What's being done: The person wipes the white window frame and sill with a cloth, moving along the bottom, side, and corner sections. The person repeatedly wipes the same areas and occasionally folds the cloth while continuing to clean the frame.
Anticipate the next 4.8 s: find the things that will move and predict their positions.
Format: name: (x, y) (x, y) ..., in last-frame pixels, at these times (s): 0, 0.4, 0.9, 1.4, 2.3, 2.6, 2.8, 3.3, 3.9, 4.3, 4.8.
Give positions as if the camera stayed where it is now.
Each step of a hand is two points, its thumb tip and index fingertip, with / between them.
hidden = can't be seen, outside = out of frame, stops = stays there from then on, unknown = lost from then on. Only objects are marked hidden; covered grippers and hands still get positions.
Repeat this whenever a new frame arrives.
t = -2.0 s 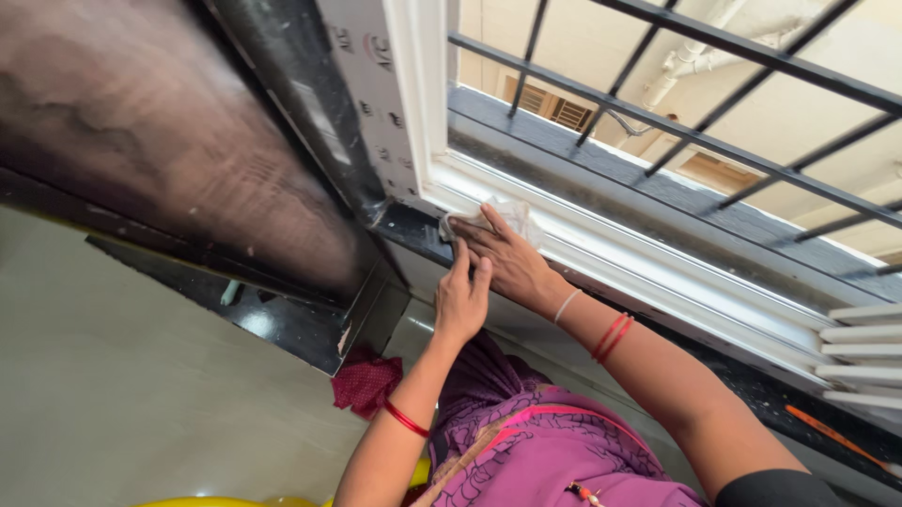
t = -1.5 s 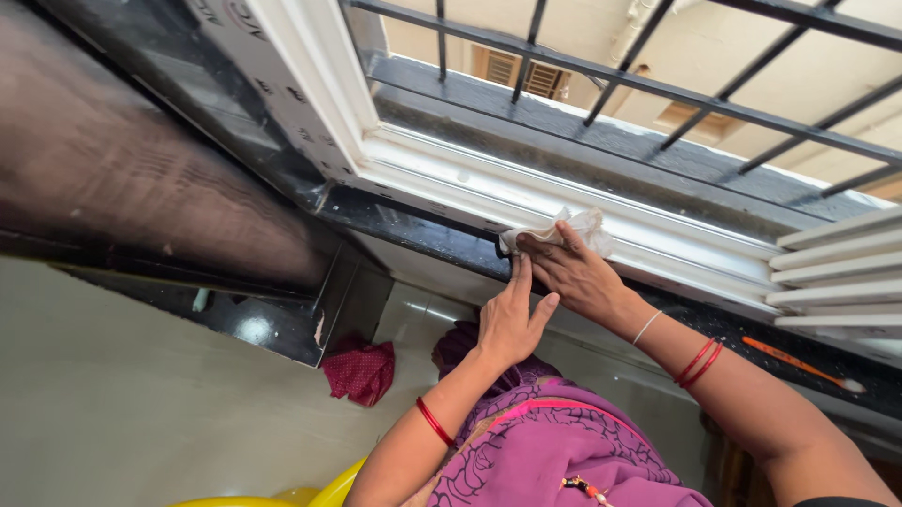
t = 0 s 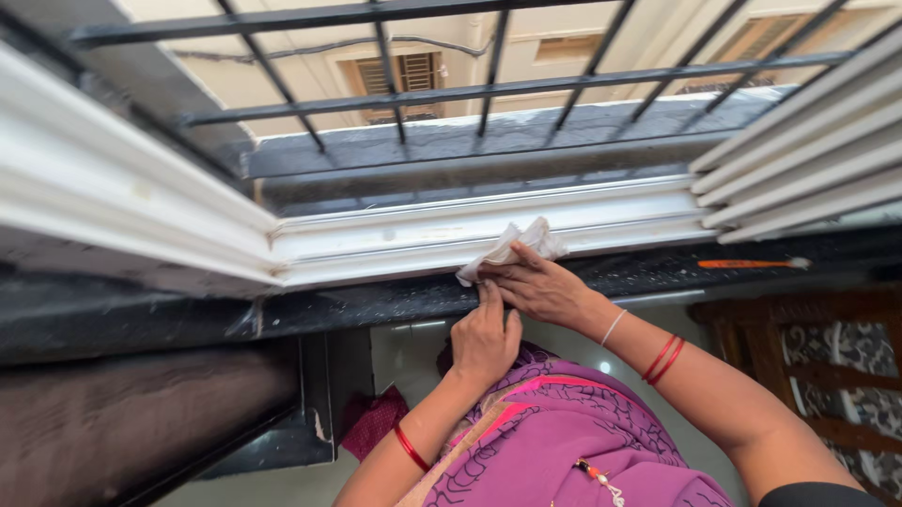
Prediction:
white cleaning cloth: (513, 249) (615, 240) (519, 240) (532, 237) (689, 237) (691, 237) (684, 238) (670, 234) (678, 260) (650, 263) (691, 216)
orange toothbrush: (751, 263) (751, 263) (751, 263) (751, 263) (751, 263) (751, 263) (751, 263) (697, 255) (619, 312) (583, 337) (583, 337)
left hand: (516, 316)/(490, 279) (612, 314)/(594, 270) (536, 317)/(512, 279) (542, 305)/(521, 271) (675, 297)/(678, 248) (686, 293)/(685, 245) (674, 291)/(670, 246) (669, 282)/(662, 243) (669, 248)/(674, 236) (643, 258)/(660, 252) (665, 246)/(667, 214)
right hand: (514, 298)/(491, 277) (616, 285)/(591, 265) (532, 287)/(502, 267) (531, 286)/(507, 261) (671, 268)/(676, 242) (685, 258)/(685, 246) (673, 254)/(671, 246) (664, 259)/(664, 246) (699, 256)/(695, 243) (662, 259)/(653, 243) (714, 215)/(721, 207)

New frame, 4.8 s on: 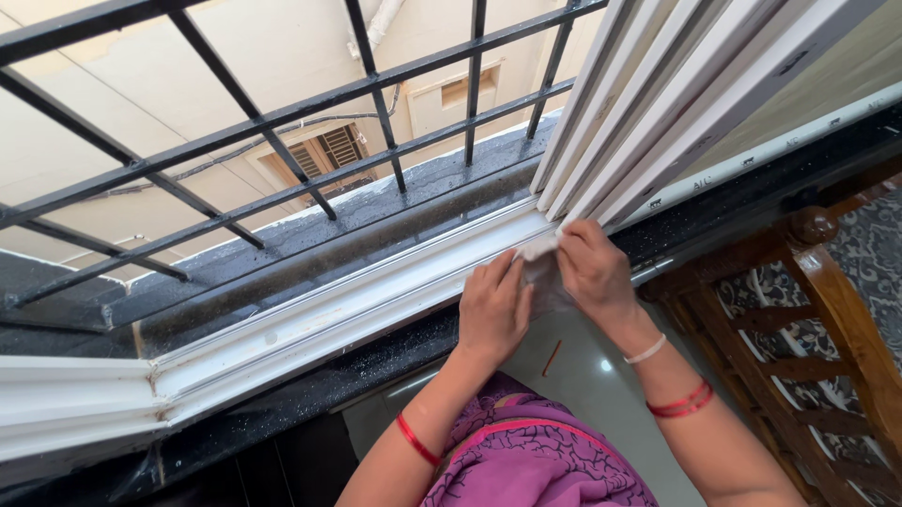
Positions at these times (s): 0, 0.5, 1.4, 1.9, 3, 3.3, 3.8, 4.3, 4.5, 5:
white cleaning cloth: (540, 256) (534, 252) (540, 272) (532, 274) (494, 303) (522, 293) (501, 296) (342, 367) (300, 381) (329, 373)
left hand: (528, 289)/(520, 260) (530, 293)/(526, 250) (523, 279)/(528, 248) (520, 284)/(519, 277) (481, 309)/(475, 281) (508, 298)/(502, 272) (483, 308)/(480, 293) (318, 384)/(317, 362) (280, 404)/(278, 379) (323, 377)/(311, 361)
right hand: (558, 250)/(559, 243) (542, 279)/(546, 254) (548, 277)/(542, 246) (534, 273)/(531, 261) (497, 295)/(485, 280) (530, 288)/(518, 273) (509, 292)/(506, 273) (366, 362)/(349, 346) (331, 388)/(313, 371) (349, 380)/(322, 364)

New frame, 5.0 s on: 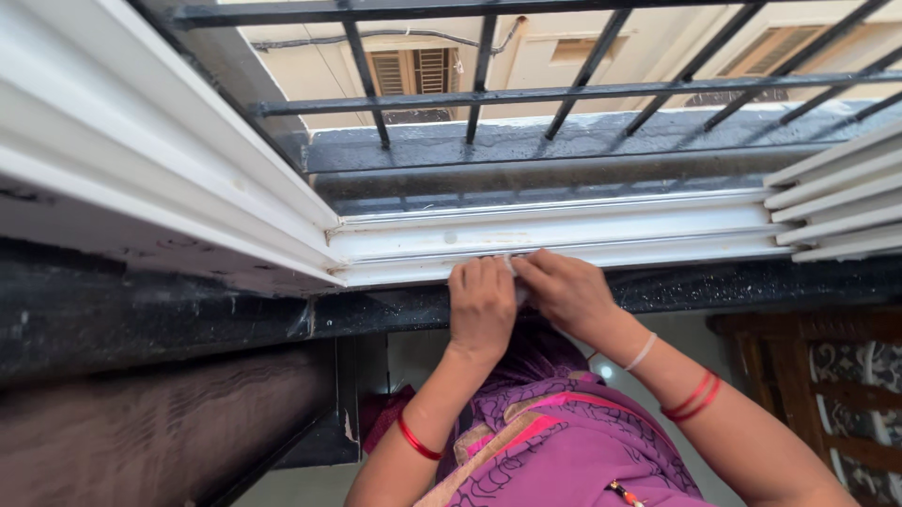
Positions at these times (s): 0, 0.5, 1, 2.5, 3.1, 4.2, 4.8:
white cleaning cloth: (513, 273) (486, 275) (389, 290) (337, 295) (357, 298) (371, 373) (378, 315)
left hand: (505, 275)/(499, 255) (453, 298)/(461, 271) (369, 305)/(368, 284) (353, 306)/(331, 291) (383, 313)/(362, 295) (347, 378)/(337, 370) (347, 329)/(326, 318)
right hand: (528, 287)/(514, 262) (518, 287)/(510, 266) (420, 304)/(421, 294) (366, 312)/(316, 270) (378, 308)/(365, 284) (393, 393)/(402, 357) (391, 287)/(391, 274)

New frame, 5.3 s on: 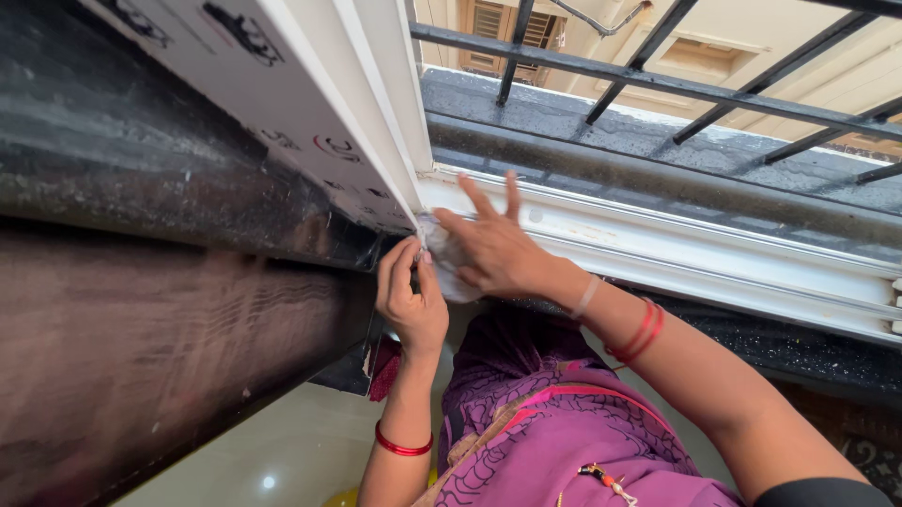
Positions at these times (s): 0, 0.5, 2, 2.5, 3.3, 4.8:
white cleaning cloth: (444, 258) (416, 233) (431, 260) (461, 250) (620, 285) (720, 297)
left hand: (423, 257)/(416, 242) (436, 264)/(411, 235) (430, 273)/(405, 236) (471, 270)/(460, 231) (623, 311)/(627, 273) (701, 313)/(711, 289)
right hand: (465, 276)/(439, 210) (439, 243)/(418, 218) (446, 243)/(415, 214) (487, 255)/(467, 228) (637, 295)/(629, 276) (732, 318)/(728, 300)

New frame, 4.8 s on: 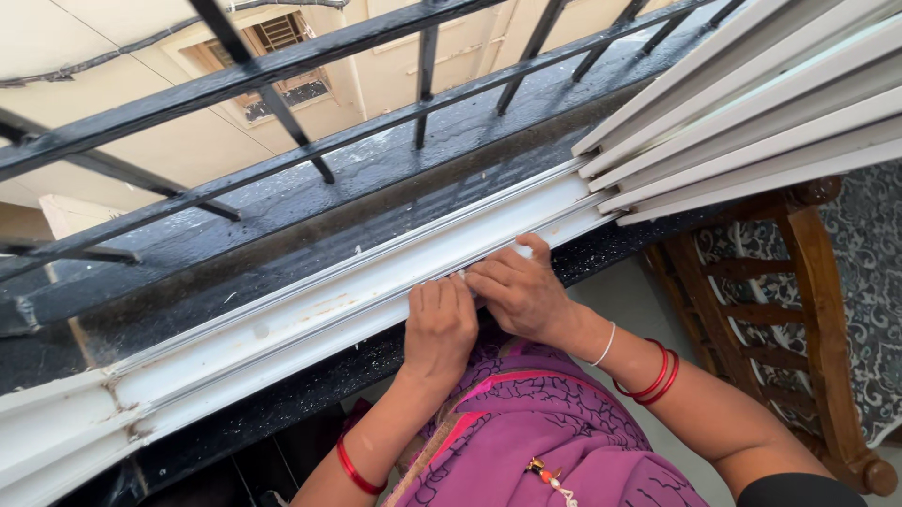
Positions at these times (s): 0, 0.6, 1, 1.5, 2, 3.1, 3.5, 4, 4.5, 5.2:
white cleaning cloth: (464, 276) (589, 222) (596, 229) (523, 251) (375, 330) (170, 428) (240, 421) (222, 413) (77, 421) (81, 402)
left hand: (461, 297)/(455, 272) (584, 252)/(578, 240) (584, 253)/(577, 246) (510, 278)/(507, 270) (362, 347)/(355, 328) (164, 452)/(128, 435) outside (196, 440)/(197, 435) (160, 443)/(140, 441) (154, 428)/(74, 419)
right hand: (482, 290)/(466, 279) (605, 235)/(605, 226) (603, 233)/(598, 224) (535, 252)/(524, 238) (398, 348)/(388, 317) (178, 404)/(158, 405) (218, 386)/(207, 389) (213, 399)/(185, 378) (128, 412)/(45, 408) (159, 417)/(118, 416)

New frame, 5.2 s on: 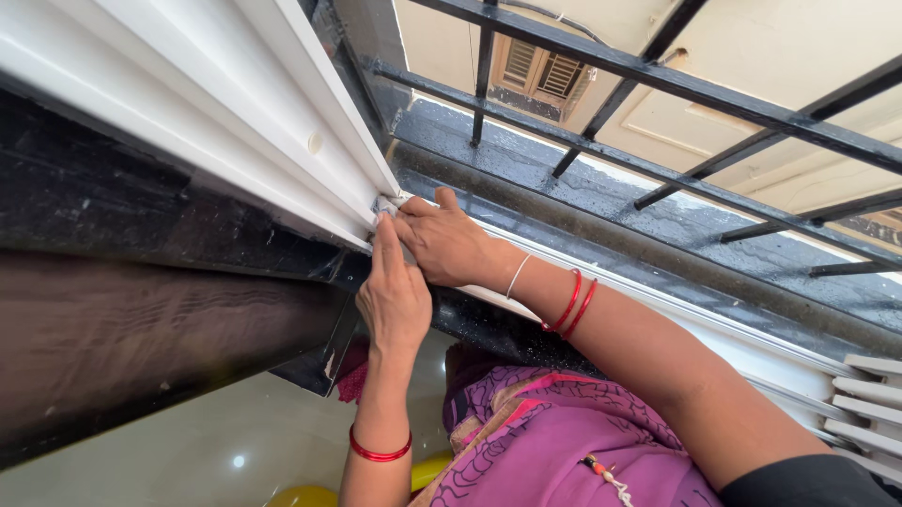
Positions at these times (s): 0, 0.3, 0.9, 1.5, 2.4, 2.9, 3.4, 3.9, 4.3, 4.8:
white cleaning cloth: (390, 210) (426, 226) (390, 217) (400, 204) (589, 281) (647, 298) (557, 255) (571, 256) (695, 303) (800, 348)
left hand: (406, 264)/(383, 217) (425, 273)/(409, 222) (432, 254)/(407, 222) (439, 211)/(414, 210) (656, 316)/(612, 283) (687, 357)/(641, 296) (572, 283)/(528, 248) (566, 289)/(558, 256) (675, 343)/(690, 307) (775, 376)/(789, 353)
right hand: (413, 260)/(395, 237) (461, 265)/(439, 244) (418, 265)/(403, 220) (417, 244)/(403, 205) (620, 313)/(611, 283) (666, 341)/(671, 309) (539, 324)/(568, 265) (567, 313)/(583, 271) (666, 361)/(705, 314) (785, 373)/(807, 355)

